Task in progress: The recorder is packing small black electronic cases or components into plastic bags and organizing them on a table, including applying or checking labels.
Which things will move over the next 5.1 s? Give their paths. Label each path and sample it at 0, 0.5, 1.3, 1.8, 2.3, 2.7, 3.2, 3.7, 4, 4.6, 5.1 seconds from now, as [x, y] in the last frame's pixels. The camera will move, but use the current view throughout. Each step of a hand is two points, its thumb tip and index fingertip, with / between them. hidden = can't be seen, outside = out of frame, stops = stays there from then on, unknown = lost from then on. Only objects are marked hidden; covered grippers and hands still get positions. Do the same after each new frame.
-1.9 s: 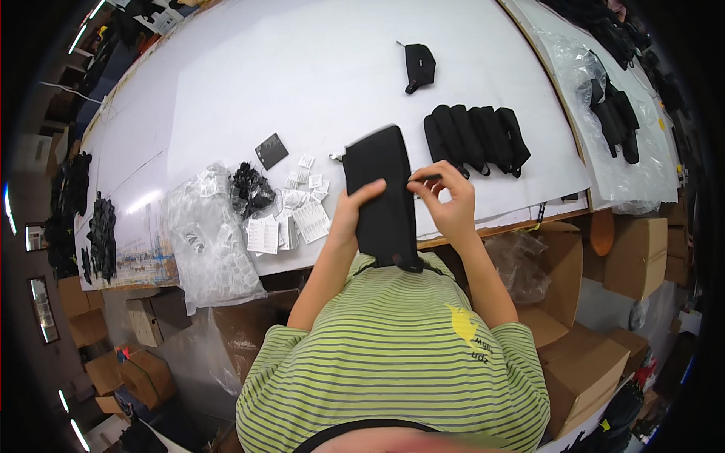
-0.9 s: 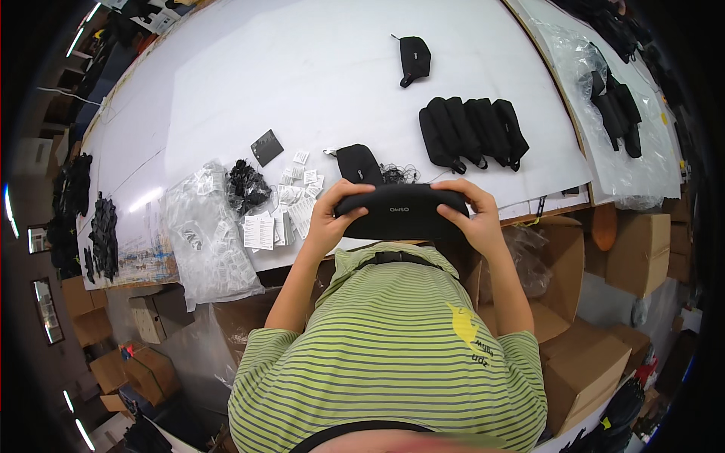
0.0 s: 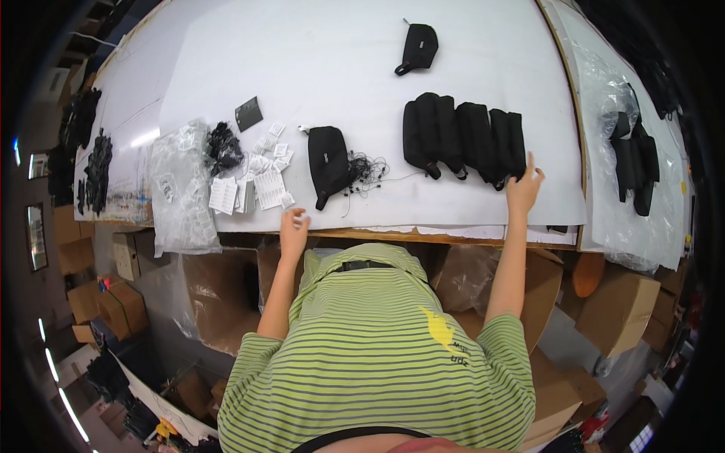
black zip pouch: [328, 161] [328, 161] [328, 161] [328, 161] [328, 161] [328, 161] [328, 161] [328, 161] [328, 161] [328, 161] [340, 175]
black and white hang tag: hidden [226, 188] [235, 190] [244, 191] [330, 211] [340, 212] [360, 209] [350, 218] [353, 231] stops
thin black tag string: hidden [387, 182] [419, 203] [387, 203] [361, 199] [379, 202] [379, 201] [366, 200] [365, 203] [365, 203] [352, 205]
left hand: [305, 218]/[299, 210] [247, 201]/[233, 191] [229, 192]/[228, 186] [239, 184]/[237, 181] [306, 213]/[327, 197] [330, 217]/[345, 213] [363, 209]/[366, 195] [357, 215]/[362, 198] [352, 213]/[358, 201] [325, 199]/[318, 190] [343, 204]/[350, 200]
right hand: [520, 177]/[531, 156] [397, 185]/[399, 183] [411, 190]/[412, 191] [384, 191]/[385, 191] [363, 201]/[365, 201] [384, 206]/[385, 207] [378, 207]/[381, 206] [369, 205]/[373, 205] [366, 206]/[366, 208] [371, 208]/[367, 213] [354, 210]/[357, 209]

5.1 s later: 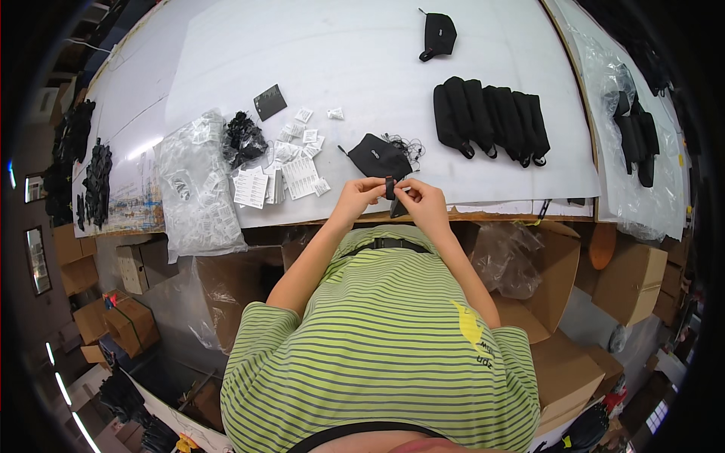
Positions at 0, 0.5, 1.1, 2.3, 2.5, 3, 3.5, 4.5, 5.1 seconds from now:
black zip pouch: [379, 157] [377, 164] [379, 163] [379, 163] [379, 163] [379, 163] [375, 173] [348, 206] [307, 197]
black and white hang tag: [398, 207] [380, 203] [403, 184] [414, 202] [413, 203] [411, 204] hidden hidden hidden
left hand: [384, 187]/[388, 183] [367, 176]/[365, 174] [394, 196]/[392, 195] [399, 195]/[395, 196] [399, 195]/[396, 196] [401, 193]/[397, 194] [416, 235]/[415, 230] [339, 222]/[347, 210] [310, 220]/[314, 207]
right hand: [398, 192]/[399, 191] [404, 192]/[405, 187] [413, 190]/[412, 186] [412, 185]/[407, 184] [409, 186]/[406, 187] [409, 186]/[407, 186] [383, 206]/[376, 176] [376, 209]/[366, 198] [340, 214]/[326, 201]

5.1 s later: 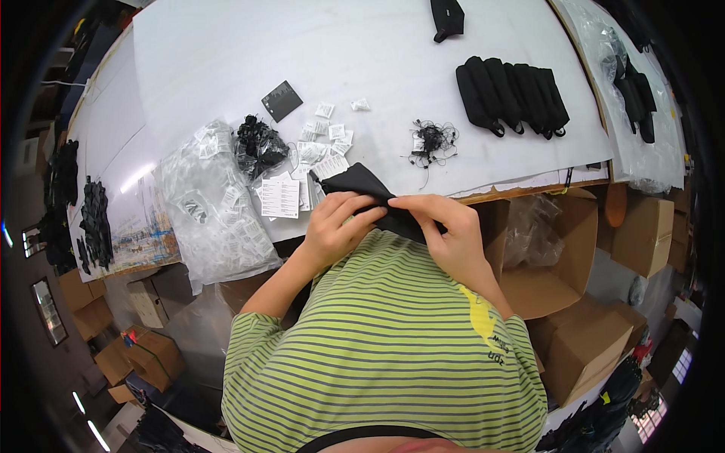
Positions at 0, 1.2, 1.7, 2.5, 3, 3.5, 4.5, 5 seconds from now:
black zip pouch: [374, 198] [385, 208] [389, 197] [399, 199] [411, 210] [410, 207] [395, 187] [393, 166]
black and white hang tag: hidden [447, 232] [462, 240] [518, 156] [456, 154] [446, 144] hidden hidden
left hand: [371, 223]/[379, 208] [366, 232]/[364, 216] [392, 203]/[376, 194] [387, 221]/[381, 207] [397, 228]/[390, 214] [397, 229]/[389, 211] [312, 153]/[303, 146] [381, 160]/[368, 135]
right hand: [416, 212]/[401, 200] [442, 242]/[436, 212] [455, 249]/[447, 236] [523, 151]/[517, 152] [467, 149]/[458, 159] [456, 137]/[445, 139] [419, 205]/[433, 195] [408, 183]/[420, 179]

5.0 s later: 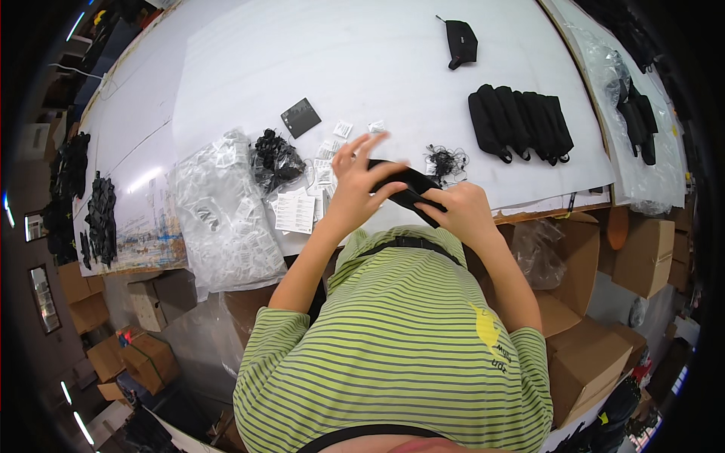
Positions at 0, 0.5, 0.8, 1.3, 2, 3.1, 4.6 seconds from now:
black zip pouch: [408, 189] [378, 177] [397, 194] [402, 191] [395, 191] [361, 168] [404, 177]
left hand: [397, 183]/[386, 158] [354, 164]/[362, 155] [389, 172]/[394, 163] [400, 167]/[406, 163] [390, 159]/[398, 157] [346, 125]/[365, 128] [368, 173]/[369, 158]
right hand: [421, 205]/[432, 202] [434, 181]/[426, 191] [432, 157]/[418, 152] [434, 153]/[437, 143] [432, 155]/[431, 148] [399, 228]/[396, 225] [435, 200]/[416, 174]

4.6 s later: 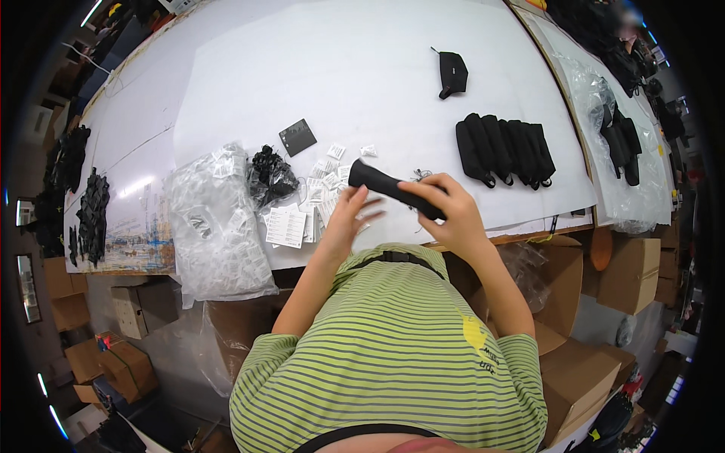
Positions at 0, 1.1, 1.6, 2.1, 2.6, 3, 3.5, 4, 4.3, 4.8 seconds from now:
black zip pouch: [395, 189] [487, 212] [548, 152] [554, 150] stops
black and white hang tag: hidden hidden hidden [278, 218] [286, 224] [369, 208] [381, 212] [393, 233] [428, 191] [472, 173]
thin black tag string: hidden hidden hidden hidden [414, 210] [412, 197] [399, 195] [407, 207] [438, 180] [478, 178]
left hand: [362, 187]/[363, 175] [328, 191]/[320, 174] [288, 230]/[261, 220] [291, 220]/[257, 211] [285, 208]/[276, 211] [387, 210]/[377, 200] [393, 206]/[386, 200] [402, 205]/[401, 208] [432, 154]/[430, 159] [444, 106]/[437, 105]
right hand: [423, 214]/[406, 189] [519, 225]/[514, 207] [551, 173]/[555, 154] [477, 198]/[479, 193] [420, 222]/[422, 218] [420, 195]/[421, 195] [402, 199]/[406, 196] [411, 208]/[414, 206] [446, 190]/[446, 195] [476, 179]/[476, 185]

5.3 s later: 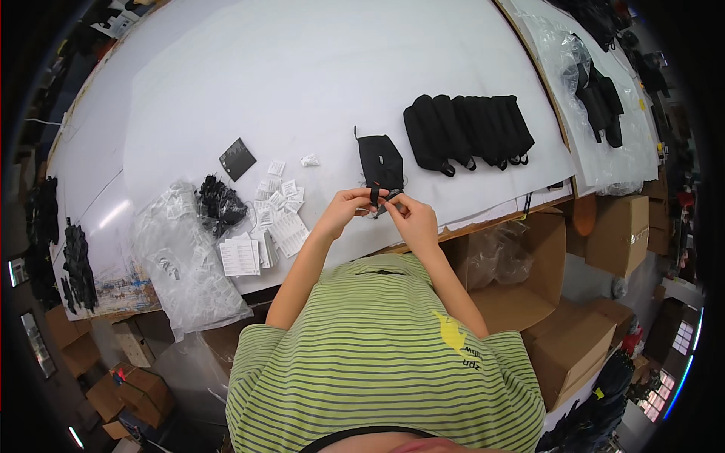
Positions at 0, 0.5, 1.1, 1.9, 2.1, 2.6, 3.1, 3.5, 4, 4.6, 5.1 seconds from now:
black zip pouch: [382, 162] [371, 197] [354, 206] [359, 197] [359, 197] [359, 197] [359, 197] [359, 197] [374, 193] [353, 233] [350, 252]
black and white hang tag: [383, 207] [365, 240] [336, 246] [365, 239] [366, 238] [366, 240] [365, 240] [365, 245] [393, 275] hidden hidden
thin black tag string: [382, 199] [369, 229] [360, 227] [355, 228] [357, 229] [356, 230] [356, 230] [357, 234] hidden hidden hidden
left hand: [370, 198]/[381, 191] [363, 226]/[362, 224] [341, 218]/[341, 219] [348, 230]/[346, 229] [348, 231]/[347, 231] [347, 236]/[344, 234] [347, 236]/[344, 234] [353, 241]/[348, 238] [380, 272]/[382, 264] [352, 251]/[355, 244] [338, 258]/[335, 251]
right hand: [388, 205]/[392, 206] [372, 235]/[375, 231] [379, 229]/[381, 223] [360, 227]/[359, 226] [362, 227]/[361, 226] [362, 228]/[361, 227] [361, 229]/[359, 227] [363, 232]/[362, 231] [371, 215]/[381, 207] [380, 238]/[385, 233] [386, 256]/[377, 236]

